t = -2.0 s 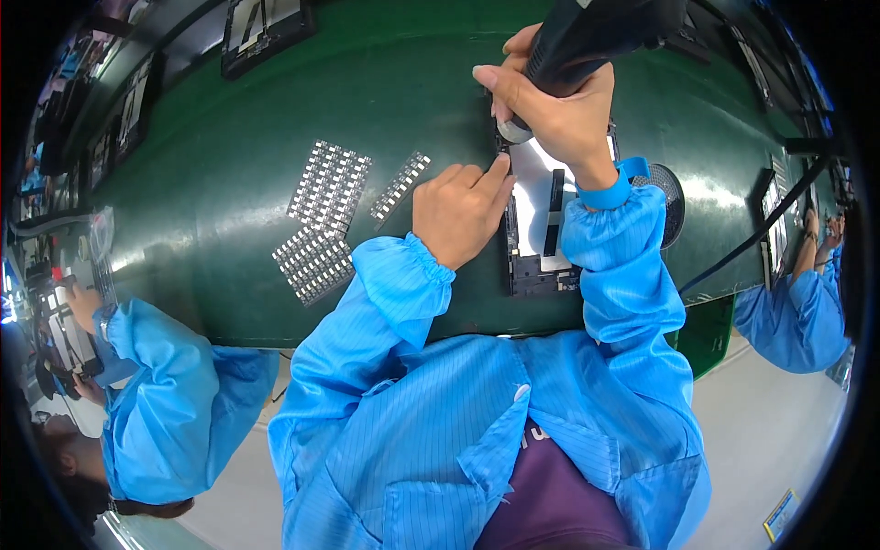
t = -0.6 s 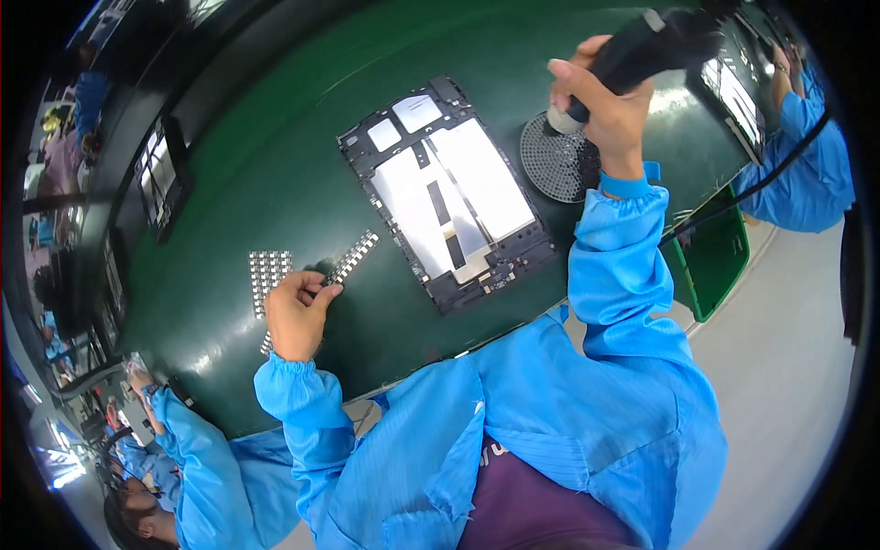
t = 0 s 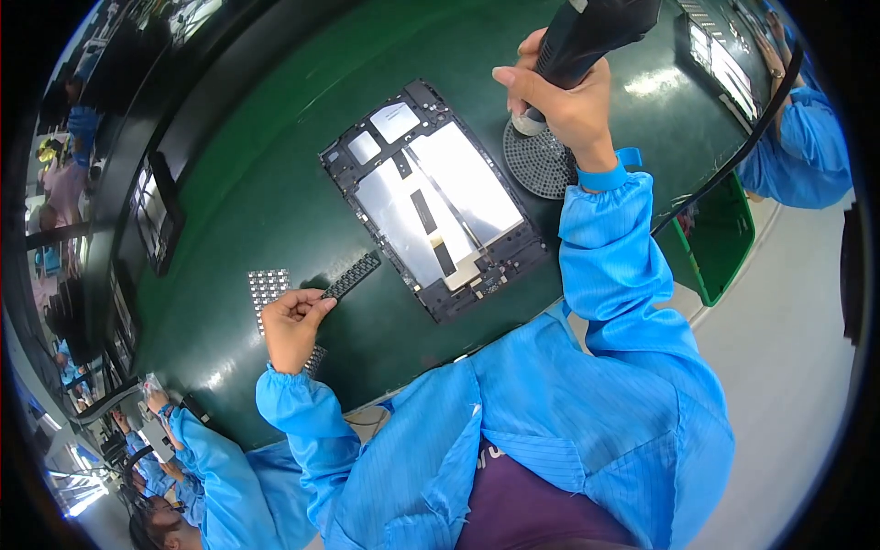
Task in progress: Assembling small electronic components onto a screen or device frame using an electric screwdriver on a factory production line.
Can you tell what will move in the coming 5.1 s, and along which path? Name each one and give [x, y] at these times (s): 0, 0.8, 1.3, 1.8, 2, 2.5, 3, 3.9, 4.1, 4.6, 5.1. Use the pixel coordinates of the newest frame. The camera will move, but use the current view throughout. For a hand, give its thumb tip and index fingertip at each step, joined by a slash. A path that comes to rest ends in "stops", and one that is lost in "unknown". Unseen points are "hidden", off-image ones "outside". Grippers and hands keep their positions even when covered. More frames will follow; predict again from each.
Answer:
black electric screwdriver: [577, 44] [497, 81] [306, 129] [316, 132] [330, 149] [416, 86] [538, 69] [474, 123] [467, 127] [519, 76] [629, 41]
narrow strip of metal clips: [349, 278] [359, 263] [333, 247] [327, 238] [329, 239] [325, 238] [326, 250] stops
black tablet frame with silver panels: [430, 201] [430, 201] [430, 201] [430, 201] [430, 201] [430, 201] [380, 176] [218, 126] stops
black tablet frame with silver panels: hidden hidden hidden hidden hidden hidden hidden [322, 17] [324, 16] [366, 109] [434, 185]
left hand: [329, 302]/[322, 294] [343, 296]/[335, 293] [322, 261]/[316, 258] [301, 262]/[296, 252] [302, 265]/[296, 254] [310, 274]/[305, 257] [446, 262]/[436, 234] [340, 62]/[329, 27] [343, 60]/[324, 31] [382, 195]/[372, 141] [469, 294]/[467, 265]
right hand: [503, 75]/[519, 54] [402, 138]/[415, 79] [282, 212]/[270, 177] [292, 220]/[282, 194] [297, 234]/[290, 210] [348, 145]/[337, 93] [460, 101]/[476, 58] [419, 189]/[419, 127] [413, 177]/[424, 134] [461, 144]/[464, 82] [562, 47]/[580, 30]

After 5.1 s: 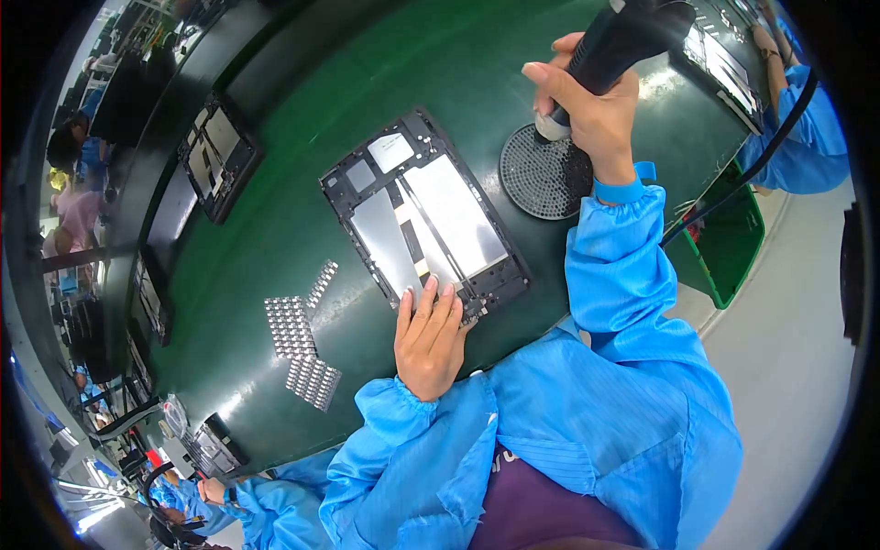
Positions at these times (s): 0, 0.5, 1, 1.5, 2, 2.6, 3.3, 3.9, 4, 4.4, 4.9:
black electric screwdriver: [609, 52] [602, 46] [591, 49] [598, 68] [355, 126] [310, 152] [340, 147] [619, 70] [613, 67] [589, 69] [597, 66]
narrow strip of metal clips: [320, 285] [320, 285] [320, 285] [320, 285] hidden hidden [347, 269] [360, 272] [356, 270] [346, 267] [349, 266]
left hand: [463, 326]/[457, 300] [485, 310]/[484, 292] [408, 289]/[402, 280] [370, 232]/[370, 229] [375, 217]/[369, 217] [372, 221]/[374, 222] [339, 303]/[321, 299] [344, 297]/[335, 293] [342, 295]/[331, 292] [337, 291]/[324, 295] [357, 275]/[349, 275]
right hand: [533, 70]/[554, 46] [529, 64]/[549, 43] [522, 67]/[540, 44] [525, 71]/[545, 31] [305, 207]/[304, 158] [287, 229]/[286, 190] [308, 224]/[296, 191] [536, 93]/[553, 55] [532, 95]/[548, 60] [516, 102]/[530, 65] [510, 103]/[527, 67]

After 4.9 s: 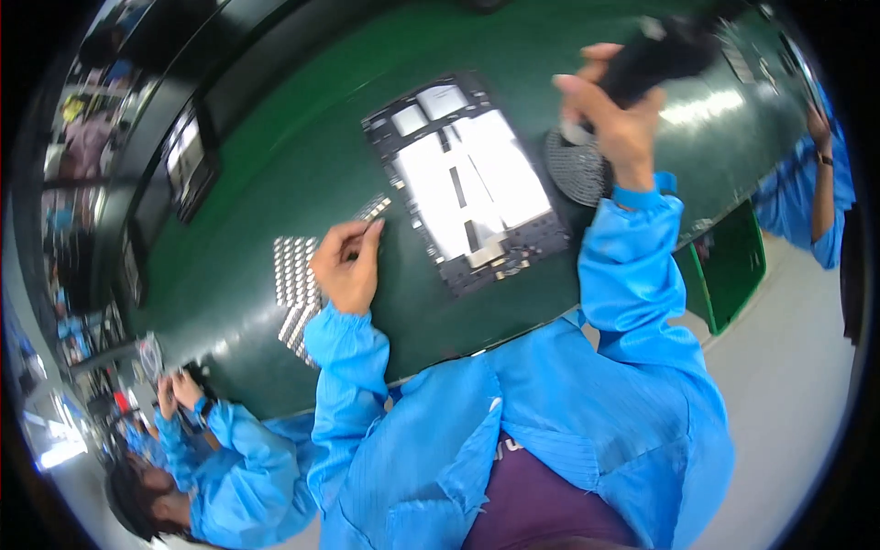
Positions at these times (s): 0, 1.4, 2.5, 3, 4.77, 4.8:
black electric screwdriver: [643, 66] [370, 65] [580, 65] [617, 98] [677, 55] [674, 54]
narrow strip of metal clips: [369, 216] [363, 199] [345, 188] stops
black tablet frame with silver panels: [465, 181] [465, 181] [450, 182] [335, 106] [338, 27] [338, 27]
black tablet frame with silver panels: hidden hidden hidden [367, 0] [505, 150] [504, 152]
left hand: [377, 224]/[368, 222] [334, 202]/[331, 197] [508, 277]/[502, 245] [399, 153]/[382, 133] [537, 279]/[531, 206] [548, 276]/[540, 203]
right hand: [565, 80]/[584, 55] [324, 133]/[326, 100] [504, 74]/[525, 32] [538, 114]/[561, 79] [626, 57]/[639, 45] [621, 56]/[634, 44]

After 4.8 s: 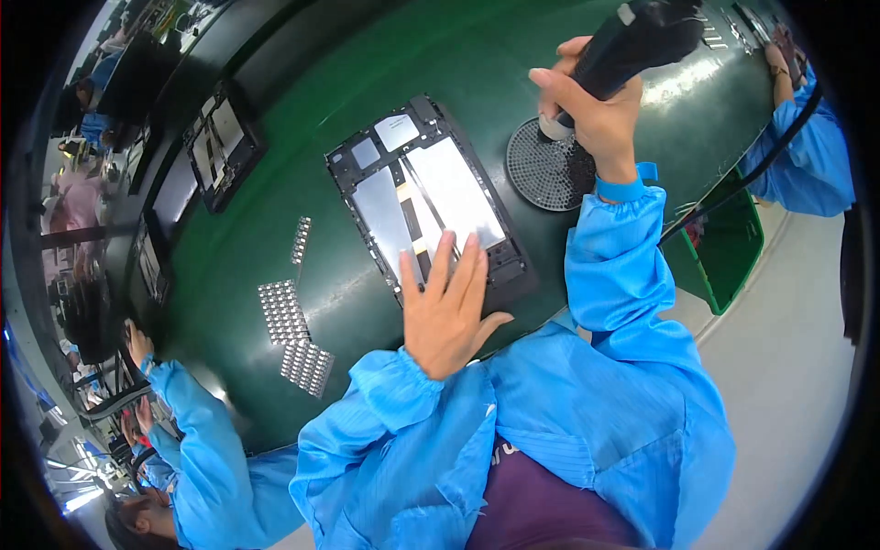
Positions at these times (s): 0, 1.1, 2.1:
black electric screwdriver: [615, 55] [597, 46] [437, 95]
left hand: [494, 318]/[474, 252] [359, 337]/[354, 329] [374, 198]/[373, 195]
right hand: [542, 72]/[560, 52] [523, 65]/[540, 45] [367, 158]/[368, 103]

